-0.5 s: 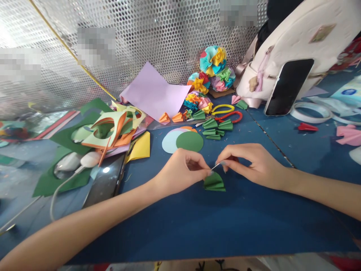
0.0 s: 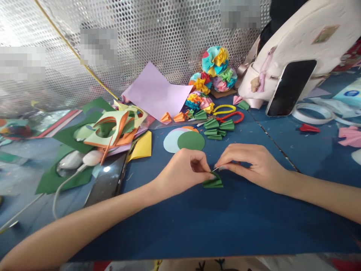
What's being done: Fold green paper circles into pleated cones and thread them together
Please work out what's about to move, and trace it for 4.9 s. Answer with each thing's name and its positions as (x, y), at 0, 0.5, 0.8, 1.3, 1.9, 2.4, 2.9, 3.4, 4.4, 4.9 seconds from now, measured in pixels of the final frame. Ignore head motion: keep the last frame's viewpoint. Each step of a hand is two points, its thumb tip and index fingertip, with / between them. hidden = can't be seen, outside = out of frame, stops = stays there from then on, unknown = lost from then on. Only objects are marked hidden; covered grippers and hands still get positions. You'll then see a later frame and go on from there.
green pleated paper cone: (214, 181) (217, 181) (216, 181) (217, 178) (216, 177) (215, 177) (214, 173) (203, 157) (215, 166) (208, 163)
thin metal needle: (215, 169) (216, 170) (217, 170) hidden hidden hidden hidden (221, 151) (221, 159) (222, 164)
left hand: (215, 177)/(208, 177) (214, 174)/(215, 178) (214, 177)/(212, 179) (216, 176)/(214, 177) (213, 175)/(212, 176) (207, 173)/(212, 176) (208, 173)/(213, 173) (196, 157)/(200, 158) (211, 170)/(212, 165) (203, 166)/(216, 160)
right hand: (223, 167)/(219, 170) (220, 171)/(220, 174) (222, 167)/(226, 172) (220, 168)/(220, 173) (220, 170)/(220, 174) (221, 172)/(221, 174) (222, 170)/(226, 177) (228, 143)/(225, 146) (222, 169)/(220, 167) (229, 139)/(219, 137)

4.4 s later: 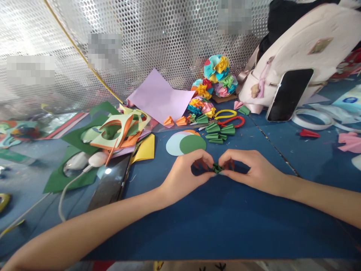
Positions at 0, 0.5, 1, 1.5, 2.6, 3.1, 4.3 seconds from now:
green pleated paper cone: (217, 169) (209, 165) (212, 173) (213, 174) (205, 174) (205, 173) (214, 175)
green pleated paper cone: (215, 141) (215, 141) (215, 141) (218, 147) (207, 171) (205, 172) (213, 173)
left hand: (213, 172)/(214, 167) (205, 168)/(218, 162) (207, 169)/(209, 171) (208, 172)/(211, 172) (200, 170)/(207, 171) (199, 172)/(206, 172) (207, 168)/(216, 168)
right hand: (223, 171)/(221, 169) (230, 143)/(220, 140) (223, 149)/(221, 148) (220, 148)/(219, 144) (216, 173)/(210, 171) (216, 175)/(208, 174) (216, 171)/(221, 173)

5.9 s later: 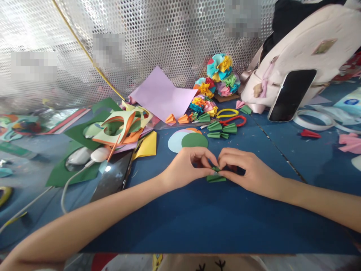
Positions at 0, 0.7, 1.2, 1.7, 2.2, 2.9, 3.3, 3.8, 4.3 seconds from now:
green pleated paper cone: (216, 176) (217, 177) (218, 176) (220, 177) (218, 177) (217, 177) (216, 175) (211, 169) (208, 167)
thin metal needle: hidden hidden hidden hidden hidden hidden hidden (223, 166) (226, 174)
left hand: (218, 173)/(217, 167) (219, 170)/(214, 166) (215, 167)/(221, 167) (221, 177)/(219, 171) (220, 173)/(218, 168) (220, 169)/(218, 165) (218, 170)/(215, 169) (209, 161)/(215, 164) (207, 159)/(211, 161)
right hand: (219, 171)/(224, 174) (221, 171)/(225, 177) (223, 171)/(228, 175) (222, 170)/(229, 174) (223, 172)/(229, 176) (223, 173)/(227, 177) (222, 172)/(227, 175) (229, 164)/(224, 161) (229, 168)/(231, 167)

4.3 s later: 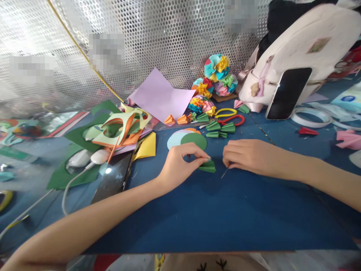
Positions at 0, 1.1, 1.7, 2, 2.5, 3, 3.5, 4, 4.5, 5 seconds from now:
green pleated paper cone: (207, 166) (213, 174) (211, 176) (211, 177) (212, 181) (211, 177) (215, 181) (217, 176) (217, 173) (216, 176)
thin metal needle: (225, 173) (217, 164) (216, 165) (217, 166) (216, 169) (215, 167) (215, 171) hidden hidden hidden
left hand: (206, 158)/(210, 160) (214, 166)/(215, 167) (209, 165)/(213, 170) (210, 167)/(212, 171) (213, 173)/(211, 175) (208, 166)/(211, 172) (213, 174)/(212, 176) (215, 172)/(212, 168) (214, 172)/(214, 172) (213, 171)/(214, 174)
right hand: (227, 166)/(230, 166) (228, 164)/(221, 166) (226, 166)/(222, 167) (229, 164)/(224, 167) (228, 168)/(222, 172) (226, 167)/(222, 169) (226, 171)/(220, 172) (220, 167)/(218, 171) (222, 165)/(220, 170) (220, 170)/(219, 169)

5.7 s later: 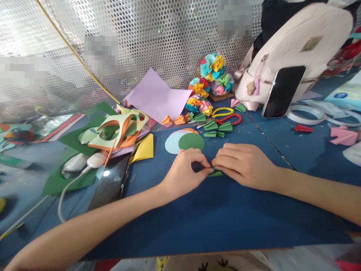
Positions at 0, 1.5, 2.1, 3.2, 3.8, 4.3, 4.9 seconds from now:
green pleated paper cone: (215, 172) (215, 172) (207, 157) (217, 180) (221, 189) (222, 196) (211, 188)
thin metal needle: hidden hidden (223, 153) hidden (218, 162) stops
left hand: (211, 169)/(210, 174) (211, 168)/(209, 172) (198, 162)/(201, 162) (212, 175)/(215, 171) (214, 186)/(224, 184) (215, 186)/(228, 189) (209, 184)/(212, 185)
right hand: (219, 166)/(215, 168) (220, 170)/(223, 174) (228, 145)/(227, 148) (224, 175)/(220, 178) (226, 163)/(218, 161) stops

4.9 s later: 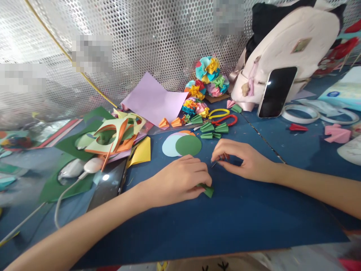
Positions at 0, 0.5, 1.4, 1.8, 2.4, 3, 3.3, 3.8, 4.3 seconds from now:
green pleated paper cone: (208, 190) (208, 177) (212, 177) (211, 173) (212, 173) (214, 173) (217, 173) (216, 176) (214, 171)
left hand: (205, 186)/(209, 188) (199, 177)/(206, 175) (204, 178)/(208, 175) (209, 177)/(209, 172) (212, 178)/(208, 174) (209, 172)/(211, 172) (208, 175)/(213, 173) (208, 181)/(215, 178) (211, 172)/(211, 169)
right hand: (221, 162)/(214, 163) (222, 176)/(214, 172) (216, 184)/(213, 174) (218, 173)/(215, 171) (217, 174)/(213, 172) (219, 175)/(216, 171) (221, 176)/(218, 173) (221, 178)/(220, 178) (219, 173)/(218, 170)

